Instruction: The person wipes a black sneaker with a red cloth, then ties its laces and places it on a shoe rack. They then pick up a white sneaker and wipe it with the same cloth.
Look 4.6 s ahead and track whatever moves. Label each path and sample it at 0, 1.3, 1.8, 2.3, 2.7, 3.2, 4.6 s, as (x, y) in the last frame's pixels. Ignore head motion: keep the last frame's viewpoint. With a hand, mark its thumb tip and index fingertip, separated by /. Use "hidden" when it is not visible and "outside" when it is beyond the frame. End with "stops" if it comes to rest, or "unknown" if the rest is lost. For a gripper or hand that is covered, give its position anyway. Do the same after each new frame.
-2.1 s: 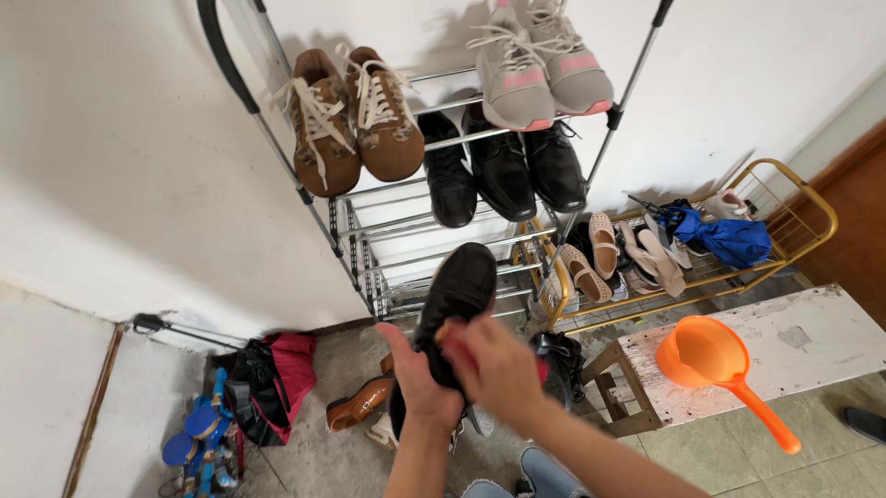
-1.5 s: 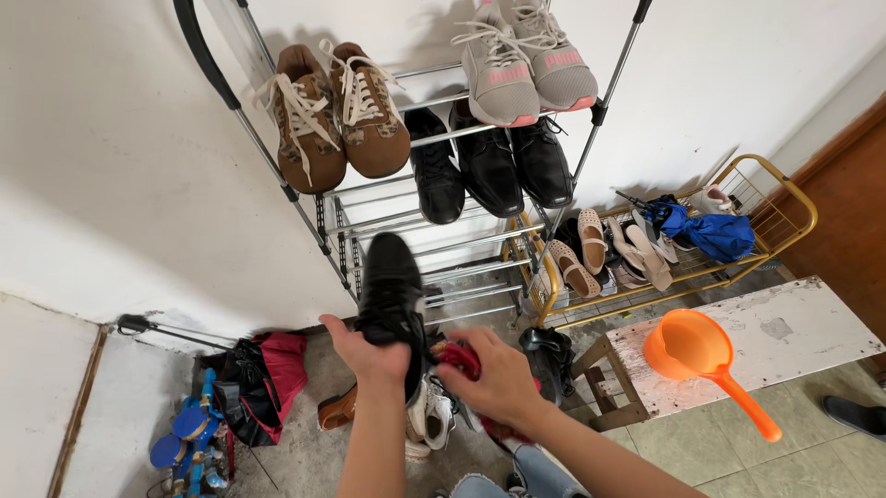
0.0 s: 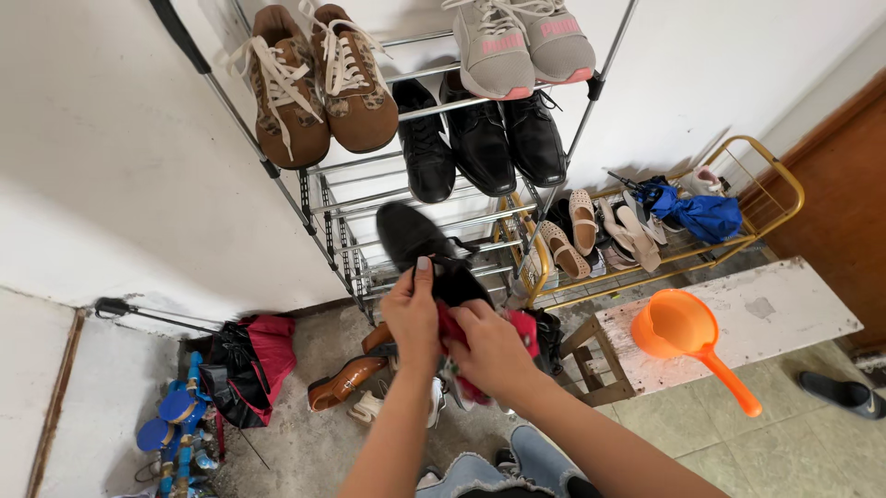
black Nike sneaker: (432, 266) (446, 293) (488, 281) (440, 278) (411, 278) (408, 255) (405, 280)
red patterned cloth: (485, 343) (503, 257) (576, 227) (500, 346) (477, 347) (443, 346) (446, 349)
left hand: (424, 261)/(435, 261) (470, 275)/(480, 301) (448, 257)/(459, 292) (451, 239)/(440, 223) (408, 298)/(431, 294) (400, 264)/(414, 276) (389, 262)/(416, 289)
right hand: (453, 334)/(452, 311) (501, 223)/(506, 212) (568, 183)/(572, 177) (467, 324)/(473, 306) (460, 307)/(455, 297) (431, 332)/(435, 321) (446, 339)/(432, 326)

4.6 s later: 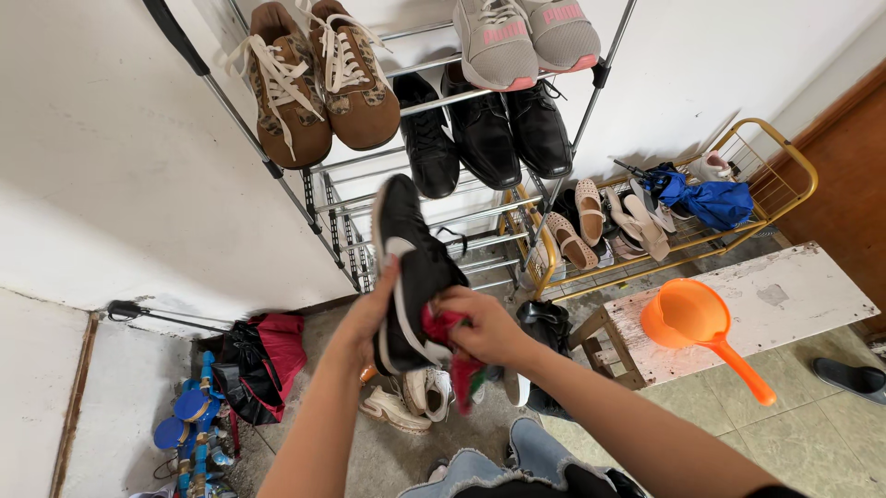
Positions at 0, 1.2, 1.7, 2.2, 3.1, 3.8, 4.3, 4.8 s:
black Nike sneaker: (413, 277) (409, 282) (426, 260) (419, 286) (392, 275) (432, 238) (469, 274) (400, 284)
red patterned cloth: (454, 346) (441, 367) (468, 358) (503, 308) (487, 233) (469, 302) (460, 366) (543, 270)
left hand: (396, 259)/(423, 285) (390, 272)/(412, 297) (406, 268)/(432, 292) (397, 274)/(427, 299) (367, 270)/(369, 280) (418, 271)/(372, 236) (441, 284)/(408, 262) (360, 274)/(413, 282)
right hand: (454, 336)/(440, 323) (428, 373)/(432, 343) (458, 313)/(444, 300) (462, 356)/(446, 348) (474, 265)/(475, 245) (488, 275)/(474, 269) (480, 297)/(463, 297) (560, 275)/(547, 258)

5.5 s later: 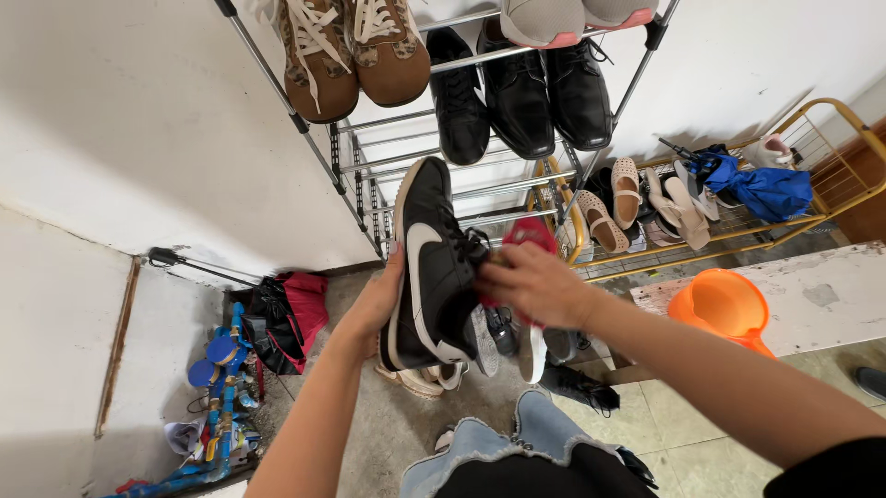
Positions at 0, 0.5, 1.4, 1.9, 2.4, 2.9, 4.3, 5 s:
black Nike sneaker: (432, 266) (418, 289) (457, 318) (432, 283) (454, 280) (444, 270) (448, 294) (444, 273)
red patterned cloth: (523, 256) (452, 272) (535, 199) (516, 345) (503, 340) (503, 336) (486, 367) (465, 297)
left hand: (399, 246)/(433, 272) (386, 260)/(433, 278) (418, 282)/(443, 289) (393, 271)/(434, 278) (425, 295)/(424, 285) (427, 273)/(422, 243) (410, 290)/(431, 280) (416, 275)/(453, 258)
right hand: (509, 297)/(486, 289) (473, 312)/(451, 298) (535, 232)/(513, 214) (464, 300)/(478, 279) (476, 282)/(495, 283) (479, 288)/(491, 279) (461, 334)/(469, 319) (467, 286)/(449, 259)

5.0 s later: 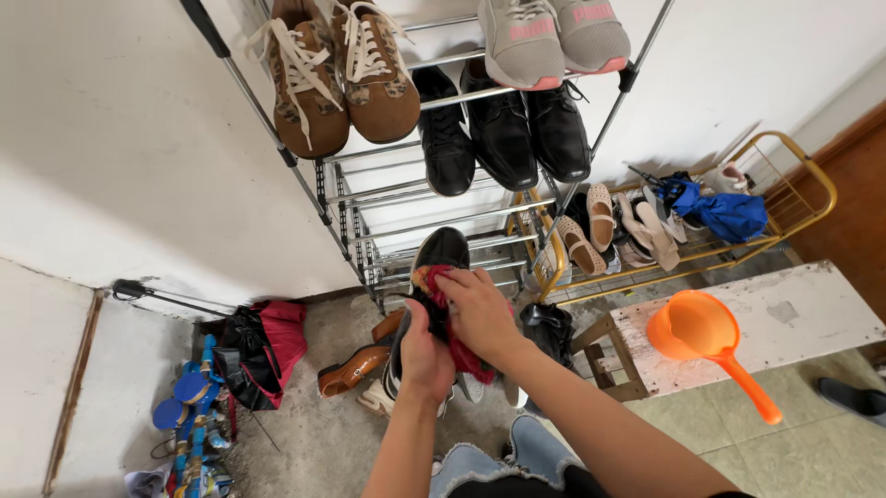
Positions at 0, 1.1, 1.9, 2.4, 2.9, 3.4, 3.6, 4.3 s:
black Nike sneaker: (432, 297) (401, 301) (390, 310) (402, 294) (401, 337) (421, 359) (404, 335) (461, 331)
red patterned cloth: (454, 321) (527, 275) (543, 288) (539, 273) (470, 277) (417, 275) (431, 320) (477, 246)
left hand: (404, 301)/(440, 282) (449, 290)/(454, 279) (425, 302)/(438, 291) (399, 290)/(422, 302) (402, 309)/(385, 303) (384, 266)/(389, 280) (372, 255)/(384, 277) (444, 238)/(452, 257)
right hand: (456, 310)/(437, 284) (519, 252)/(525, 245) (530, 262)/(531, 250) (541, 274)/(536, 259) (465, 250)/(473, 238) (419, 282)/(405, 236) (441, 342)/(428, 315) (469, 230)/(476, 213)

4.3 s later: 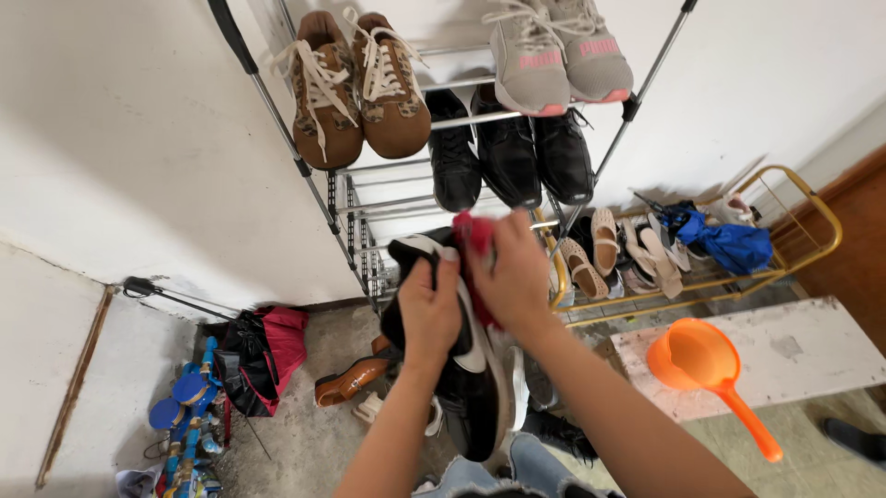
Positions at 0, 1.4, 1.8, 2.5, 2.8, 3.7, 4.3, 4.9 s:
black Nike sneaker: (457, 346) (510, 313) (456, 301) (394, 332) (361, 310) (326, 322) (355, 334) (369, 295)
red patterned cloth: (478, 263) (545, 264) (566, 296) (482, 326) (409, 302) (417, 300) (392, 313) (414, 281)
left hand: (447, 253)/(454, 273) (499, 277)/(504, 307) (464, 268)/(460, 301) (451, 287)/(449, 304) (382, 255)/(390, 285) (369, 272)/(373, 296) (359, 253)/(372, 286) (386, 232)/(393, 264)
right hand: (472, 247)/(479, 232) (534, 227)/(541, 234) (566, 267)/(566, 258) (471, 250)/(464, 255) (397, 286)/(409, 259) (395, 246)/(406, 249) (395, 284)/(386, 262) (419, 293)/(415, 268)

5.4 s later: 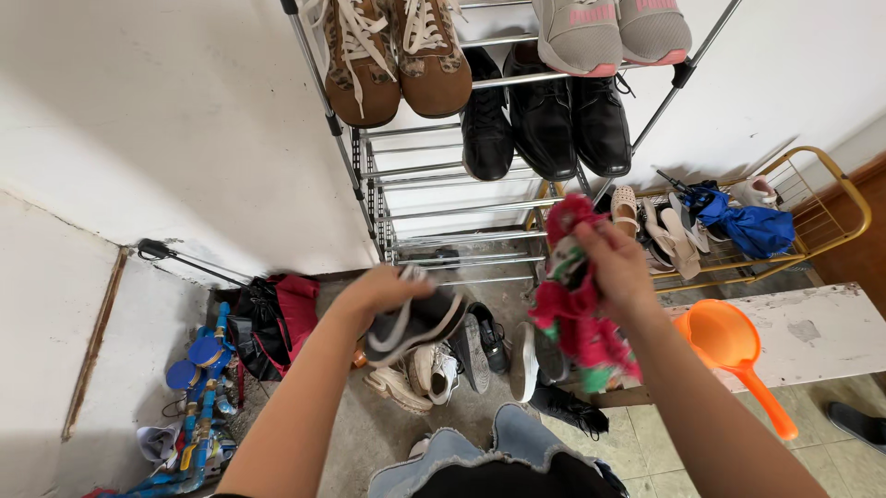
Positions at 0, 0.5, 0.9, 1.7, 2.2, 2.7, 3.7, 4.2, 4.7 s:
black Nike sneaker: (413, 318) (392, 285) (424, 247) (436, 250) (433, 245) (431, 244) (439, 259) (443, 265) (445, 268)
red patterned cloth: (579, 293) (507, 300) (447, 294) (479, 284) (464, 299) (471, 285) (507, 256) (475, 320) (489, 303)
left hand: (429, 287)/(416, 289) (401, 286)/(382, 278) (411, 257)/(397, 278) (413, 261)/(389, 280) (417, 262)/(394, 278) (405, 256)/(385, 270) (413, 267)/(396, 277) (423, 272)/(396, 287) (426, 282)/(402, 295)
right hand: (581, 231)/(571, 228) (517, 253)/(512, 253) (445, 295)/(448, 283) (475, 251)/(476, 242) (462, 277)/(464, 268) (447, 281)/(449, 271) (483, 245)/(483, 240) (481, 256)/(484, 246) (480, 274)/(481, 266)

